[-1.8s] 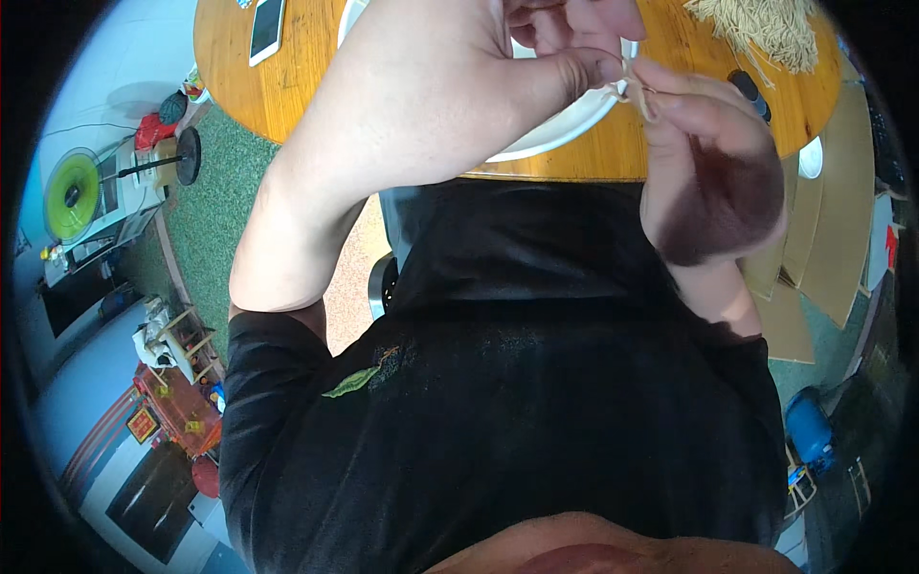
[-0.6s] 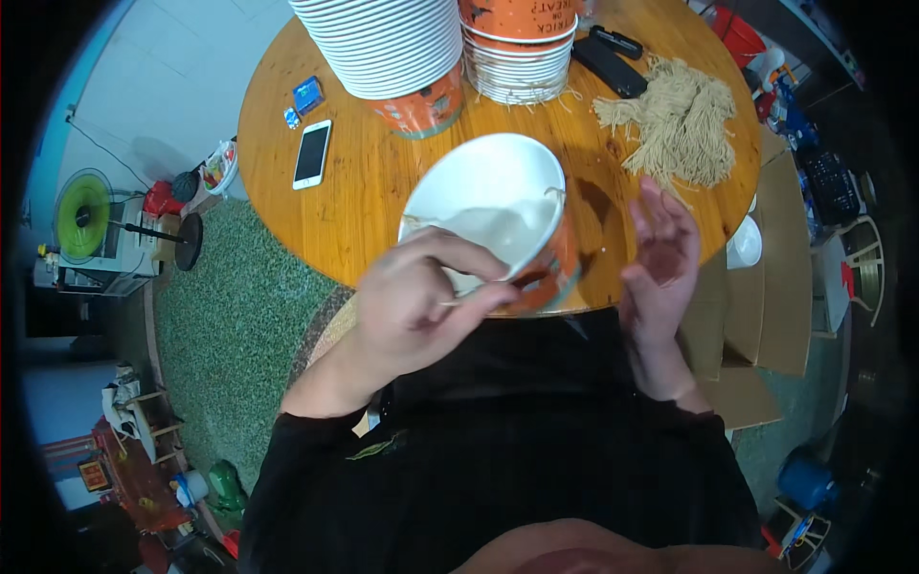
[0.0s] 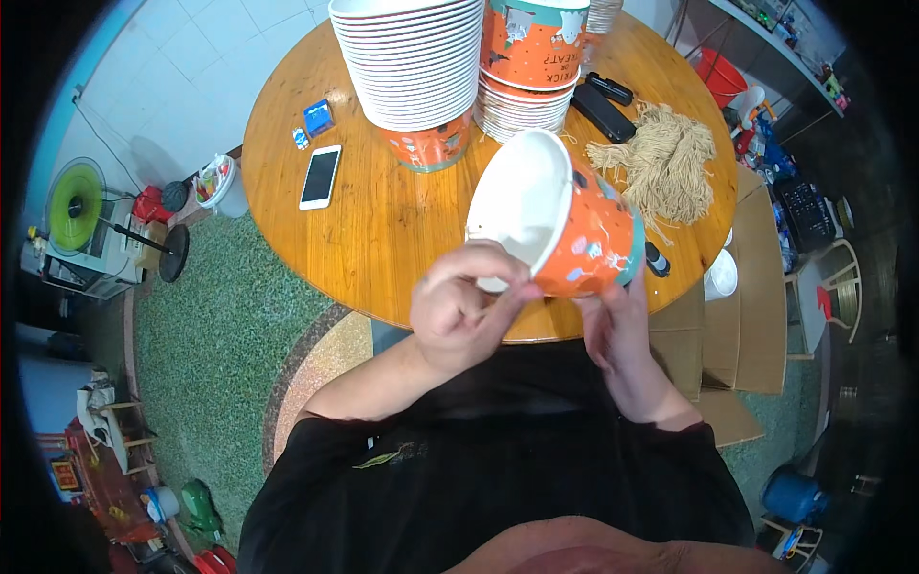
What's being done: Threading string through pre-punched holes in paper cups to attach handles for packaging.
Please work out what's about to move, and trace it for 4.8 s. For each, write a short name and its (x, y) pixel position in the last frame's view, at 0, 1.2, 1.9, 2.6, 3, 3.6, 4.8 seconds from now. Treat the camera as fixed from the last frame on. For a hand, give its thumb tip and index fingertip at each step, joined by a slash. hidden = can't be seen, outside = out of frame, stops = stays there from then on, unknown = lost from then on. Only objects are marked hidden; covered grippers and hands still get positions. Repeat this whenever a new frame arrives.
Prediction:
orange paper cup with white inside: (554, 215) (555, 12) hidden hidden (530, 29) outside hidden
orange paper cup with white inside: hidden hidden hidden hidden hidden (404, 2) (543, 72)
left hand: (529, 286)/(470, 311) (343, 164)/(307, 160) (342, 158)/(308, 149) (284, 220)/(268, 219) (328, 208)/(308, 197) (383, 46)/outside (354, 157)/(279, 125)
right hand: (611, 284)/(611, 218) outside unknown

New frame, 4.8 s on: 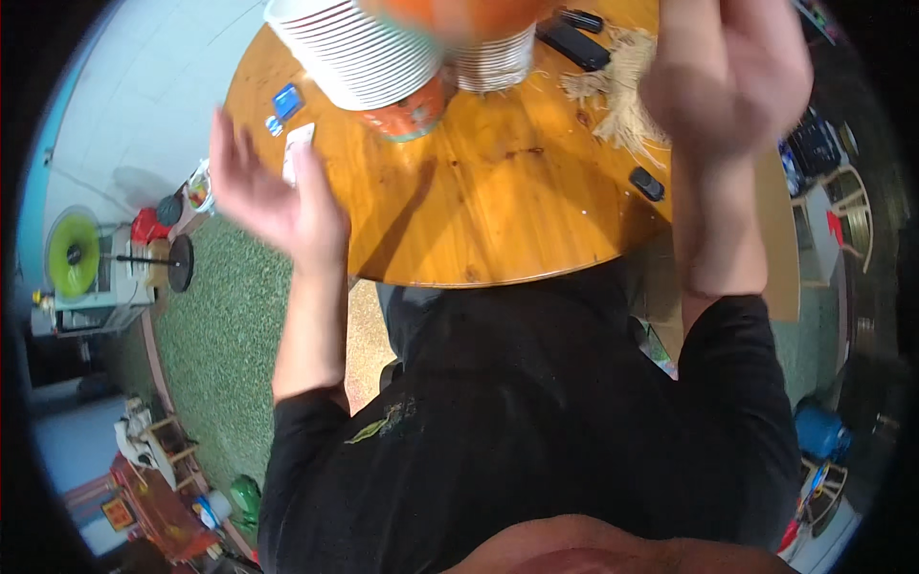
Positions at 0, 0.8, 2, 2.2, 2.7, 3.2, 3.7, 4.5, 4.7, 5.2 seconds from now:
orange paper cup with white inside: (459, 14) (462, 160) (467, 166) (467, 166) (467, 166) (467, 166) (469, 166) (466, 154) (472, 156) (467, 148)
beige twine string: hidden hidden (582, 174) (581, 185) (592, 215) (572, 209) (600, 223) (599, 221) (603, 208) (581, 182)
left hand: (309, 138)/(234, 128) (450, 231)/(462, 211) (525, 257)/(521, 222) (517, 245)/(523, 227) (506, 286)/(501, 291) (478, 178)/(485, 162) (486, 170)/(491, 159) (494, 180)/(490, 176) (488, 170)/(486, 165) (500, 172)/(505, 165)
right hand: (641, 39)/outside (617, 120)/(611, 111) (542, 225)/(542, 220) (536, 240)/(543, 237) (520, 297)/(526, 285) (543, 205)/(550, 203) (517, 193)/(520, 186) (510, 191)/(518, 188) (513, 194)/(517, 189) (508, 200)/(509, 198)

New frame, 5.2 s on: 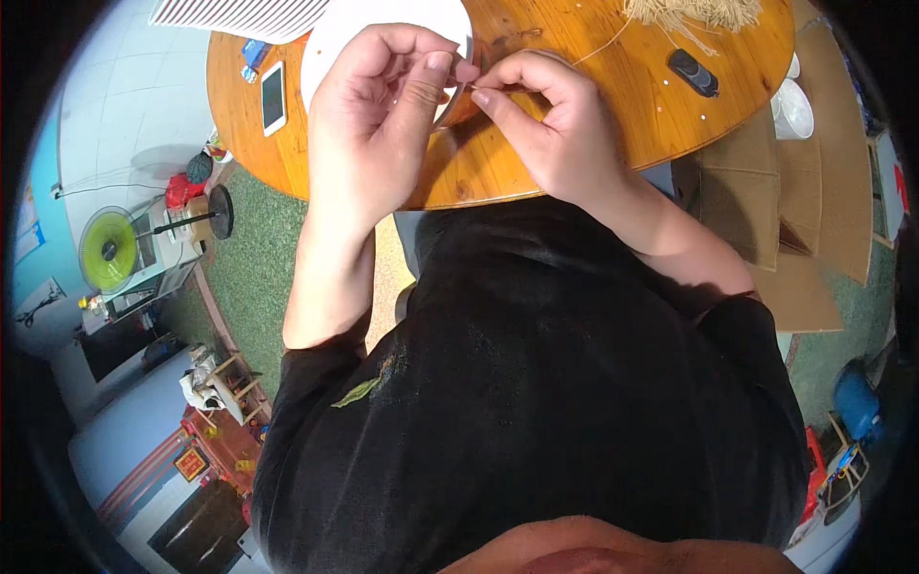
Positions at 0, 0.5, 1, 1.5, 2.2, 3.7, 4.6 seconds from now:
orange paper cup with white inside: (395, 43) (396, 44) (407, 45) (416, 43) (423, 57) (415, 60) (418, 64)
beige twine string: (580, 60) (591, 59) (508, 97) (495, 49) (509, 32) (502, 37) (482, 35)
left hand: (444, 62)/(452, 52) (449, 88)/(466, 37) (460, 57)/(461, 37) (464, 72)/(473, 58) (476, 54)/(482, 55) (459, 48)/(469, 50) (464, 43)/(471, 46)
right hand: (480, 95)/(485, 92) (484, 86)/(486, 85) (510, 95)/(511, 91) (526, 30)/(524, 24) (523, 32)/(533, 21) (498, 64)/(506, 49) (497, 38)/(490, 51)

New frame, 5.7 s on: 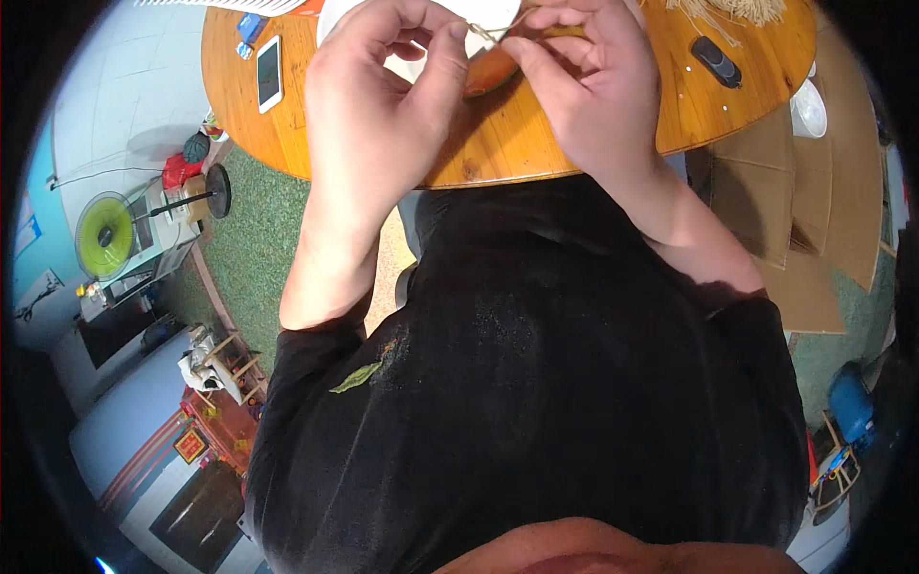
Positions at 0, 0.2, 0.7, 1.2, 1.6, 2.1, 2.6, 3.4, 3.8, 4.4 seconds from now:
orange paper cup with white inside: (428, 32) (429, 31) (430, 26) (419, 30) (414, 33) (423, 36) (452, 23) (421, 45) (427, 52) (439, 38)
beige twine string: (503, 30) (497, 31) (488, 26) (502, 33) (489, 62) (506, 58) (513, 53) (553, 8) outside outside
left hand: (453, 35)/(449, 25) (448, 36)/(445, 25) (440, 40)/(433, 31) (461, 103)/(462, 82) (465, 94)/(454, 86) (460, 51)/(469, 32) (496, 49)/(498, 16) (467, 22)/outside outside outside
right hand: (507, 38)/(510, 22) (530, 28)/(528, 15) (534, 13)/(543, 12) outside (526, 53)/(536, 33) (510, 78)/(513, 71) (509, 84)/(514, 76) (558, 50)/(543, 39) (573, 20)/(554, 13) outside

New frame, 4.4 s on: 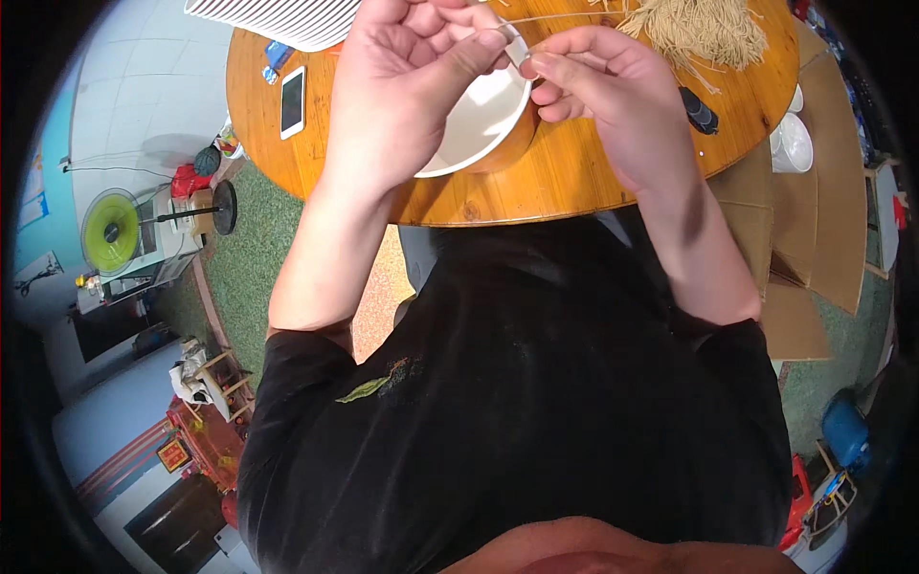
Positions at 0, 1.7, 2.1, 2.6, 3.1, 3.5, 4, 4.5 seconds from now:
orange paper cup with white inside: (452, 98) (461, 114) (457, 115) (462, 112) (459, 111) (455, 110) (452, 110) (456, 118)
beige twine string: (543, 17) (565, 72) (554, 66) (562, 66) (565, 64) (589, 74) (596, 74) (603, 82)
left hand: (485, 36)/(459, 4) (532, 105)/(541, 93) (530, 92)/(531, 88) (537, 95)/(539, 86) (534, 89)/(535, 88) (529, 100)/(523, 91) (533, 90)/(526, 85) (529, 87)/(530, 57)
right hand: (547, 60)/(535, 58) (554, 90)/(555, 80) (561, 96)/(550, 80) (562, 84)/(551, 77) (573, 75)/(557, 73) (560, 95)/(543, 82) (566, 72)/(545, 73) (561, 94)/(552, 87)

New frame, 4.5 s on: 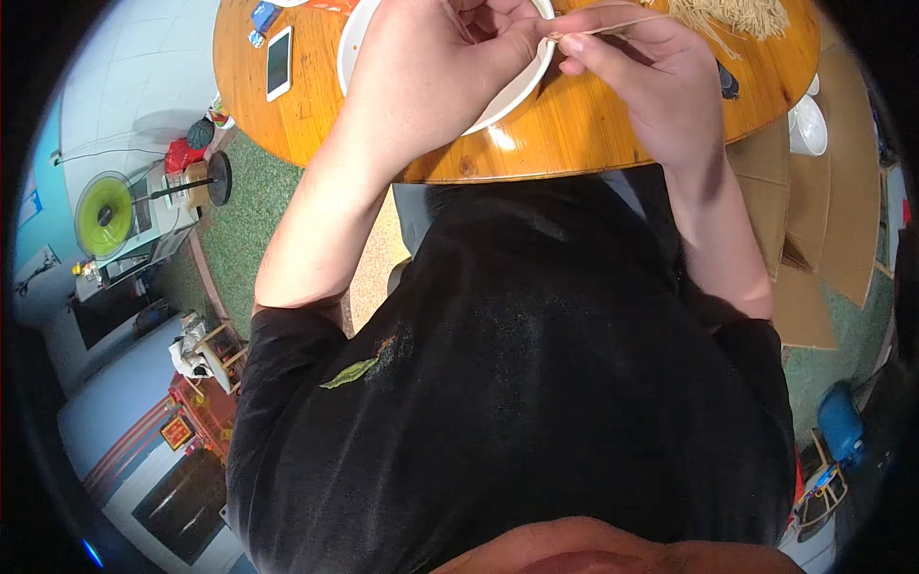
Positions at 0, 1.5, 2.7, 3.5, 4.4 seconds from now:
orange paper cup with white inside: (448, 60) (456, 71) (429, 48) (406, 54) (408, 54)
beige twine string: (617, 26) (670, 133) (632, 66) (616, 141) (501, 173)
left hand: (532, 28)/outside (553, 55)/(555, 46) (511, 73)/(494, 59) (377, 156)/(384, 114) (334, 142)/(350, 119)
right hand: (569, 38)/(559, 30) (563, 65)/(586, 70) (690, 84)/(694, 63) (724, 97)/(704, 54) (643, 80)/(622, 87)

